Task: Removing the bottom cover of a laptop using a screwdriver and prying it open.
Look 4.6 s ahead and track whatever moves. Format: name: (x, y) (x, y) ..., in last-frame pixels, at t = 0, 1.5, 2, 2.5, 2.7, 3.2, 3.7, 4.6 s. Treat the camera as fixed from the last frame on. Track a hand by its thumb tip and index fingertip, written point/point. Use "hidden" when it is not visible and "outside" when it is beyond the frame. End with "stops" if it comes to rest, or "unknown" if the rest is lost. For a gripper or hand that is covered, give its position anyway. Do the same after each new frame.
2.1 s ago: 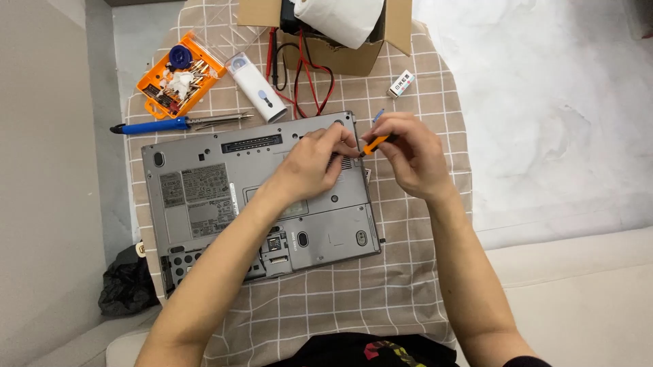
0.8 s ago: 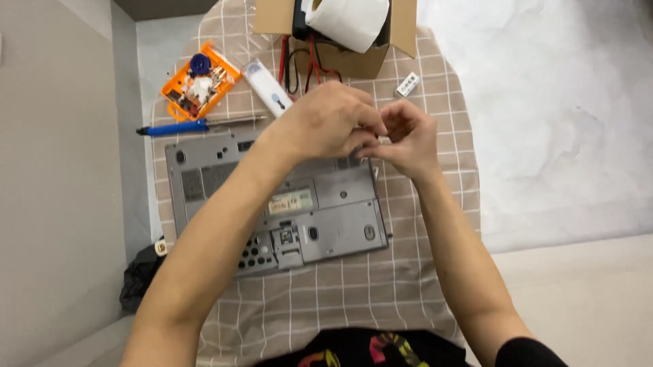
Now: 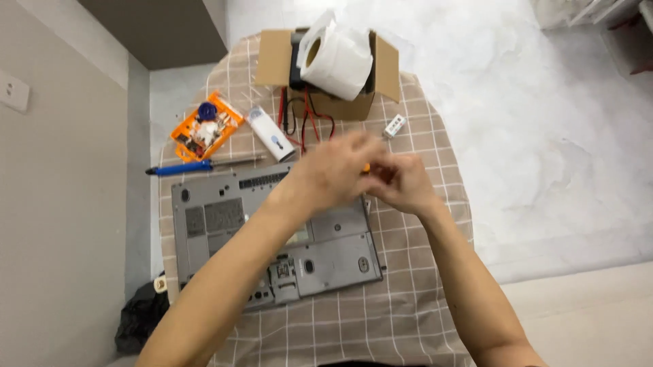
orange and black screwdriver: (367, 169) (365, 181) (273, 185) (282, 175) (308, 159) (348, 163) (361, 170) (350, 164)
left hand: (377, 187)/(379, 161) (366, 183)/(375, 165) (242, 169)/(253, 161) (259, 163)/(257, 154) (327, 165)/(309, 138) (363, 173)/(353, 153) (373, 179)/(372, 152) (362, 175)/(353, 152)
right hand: (355, 186)/(368, 177) (376, 190)/(372, 172) (379, 202)/(376, 192) (351, 205)/(364, 181) (349, 206)/(361, 178) (352, 208)/(366, 180) (360, 196)/(369, 172) (360, 188)/(363, 155)

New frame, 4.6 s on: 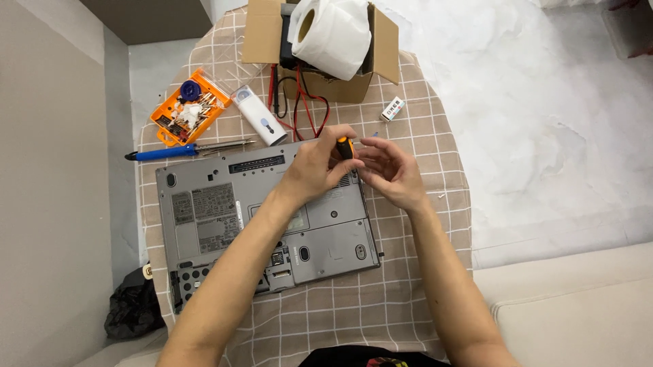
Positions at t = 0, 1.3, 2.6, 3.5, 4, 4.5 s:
gray laptop: (268, 219) (259, 219) (258, 207) stops
orange and black screwdriver: (347, 150) (146, 222) (337, 151) (336, 151) (358, 148) (364, 158)
left hand: (360, 162)/(351, 137) (167, 207)/(150, 210) (344, 154)/(330, 133) (345, 152)/(331, 131) (371, 163)/(366, 134) (365, 167)/(367, 157)
right hand: (357, 175)/(361, 141) (331, 157)/(318, 146) (336, 125)/(330, 129) (336, 124)/(330, 128) (371, 155)/(361, 131) (355, 174)/(356, 165)

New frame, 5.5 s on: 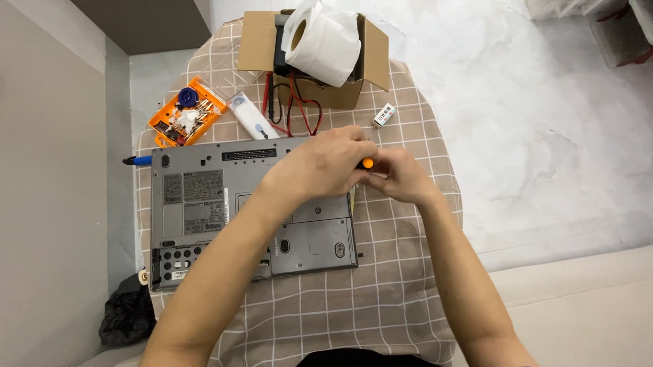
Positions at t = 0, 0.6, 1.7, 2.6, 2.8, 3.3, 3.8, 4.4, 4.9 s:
orange and black screwdriver: (366, 164) (321, 147) (320, 155) (320, 152) (317, 151) (321, 152) (317, 154) (343, 149) (324, 141)
left hand: (361, 179)/(366, 164) (337, 152)/(326, 139) (335, 159)/(323, 149) (337, 159)/(323, 149) (334, 157)/(319, 146) (337, 160)/(324, 149) (336, 161)/(322, 150) (352, 168)/(342, 149) (335, 152)/(328, 148)
right hand: (356, 176)/(358, 167) (364, 176)/(362, 171) (343, 177)/(342, 173) (343, 185)/(342, 178) (344, 183)/(343, 178) (343, 185)/(342, 175) (339, 191)/(341, 179) (341, 178)/(347, 172) (343, 173)/(343, 169)

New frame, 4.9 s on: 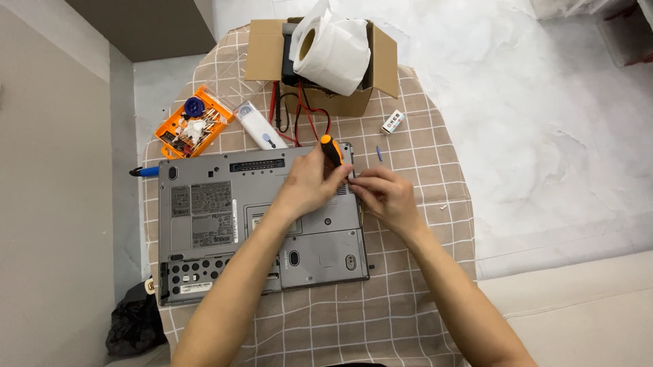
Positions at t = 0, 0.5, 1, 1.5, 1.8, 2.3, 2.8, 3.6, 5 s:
orange and black screwdriver: (333, 153) (322, 162) (323, 162) (328, 169) (334, 171) (363, 165) hidden hidden (368, 168)
left hand: (345, 165)/(337, 160) (341, 170)/(331, 165) (342, 170)/(331, 166) (345, 176)/(336, 172) (350, 180)/(343, 173) (367, 188)/(362, 162) (383, 181)/(383, 177) (369, 184)/(373, 168) (369, 183)/(366, 165)
right hand: (352, 185)/(353, 181) (351, 188)/(351, 184) (351, 184)/(360, 165) (352, 186)/(355, 171) (352, 186)/(354, 173) (353, 185)/(363, 166) (372, 192)/(375, 190) (360, 181)/(354, 175) (356, 180)/(372, 181)

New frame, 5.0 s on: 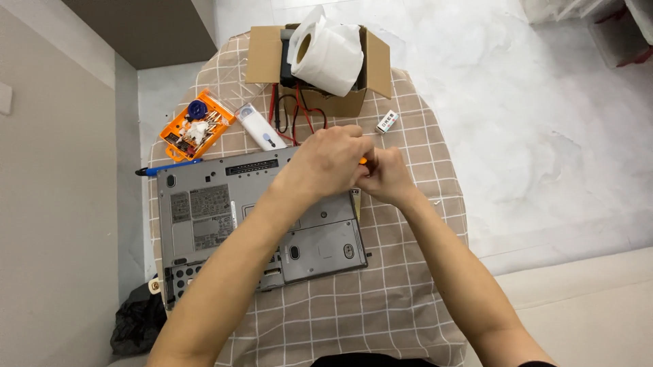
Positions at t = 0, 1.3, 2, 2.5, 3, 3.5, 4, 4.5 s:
orange and black screwdriver: (363, 161) (364, 168) (371, 185) (344, 160) (345, 166) (358, 167) (362, 159) (359, 160)
left hand: (363, 173)/(360, 157) (365, 181)/(359, 164) (310, 163)/(299, 141) (309, 165)/(299, 143) (350, 153)/(353, 156) (363, 163)/(358, 163) (374, 160)/(355, 158) (358, 164)/(365, 163)
right hand: (353, 173)/(367, 174) (351, 177)/(360, 175) (346, 189)/(355, 184) (339, 183)/(335, 178) (339, 180)/(343, 165) (344, 173)/(354, 170) (357, 180)/(358, 176) (342, 179)/(345, 172)

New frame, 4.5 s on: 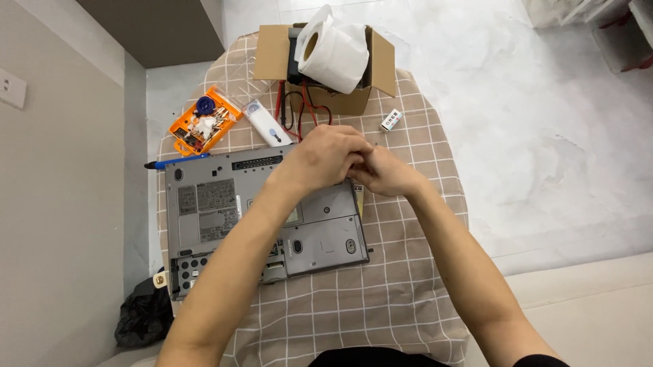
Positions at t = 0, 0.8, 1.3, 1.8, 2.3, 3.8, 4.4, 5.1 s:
orange and black screwdriver: (362, 153) (356, 153) (351, 149) (350, 153) (349, 157) (346, 147) (278, 140) (212, 170)
tiny silver screw: hidden hidden hidden hidden hidden hidden (341, 176) (407, 202)
left hand: (361, 157)/(368, 156) (356, 162)/(358, 157) (365, 151)/(340, 143) (351, 154)/(349, 146) (364, 174)/(352, 140) (374, 144)/(348, 143) (316, 162)/(300, 137) (230, 179)/(221, 167)
right hand: (345, 172)/(348, 165) (348, 167)/(347, 166) (344, 168)/(348, 153) (348, 173)/(343, 168) (352, 175)/(360, 175) (368, 166)/(373, 166) (339, 180)/(345, 179) (422, 203)/(401, 202)

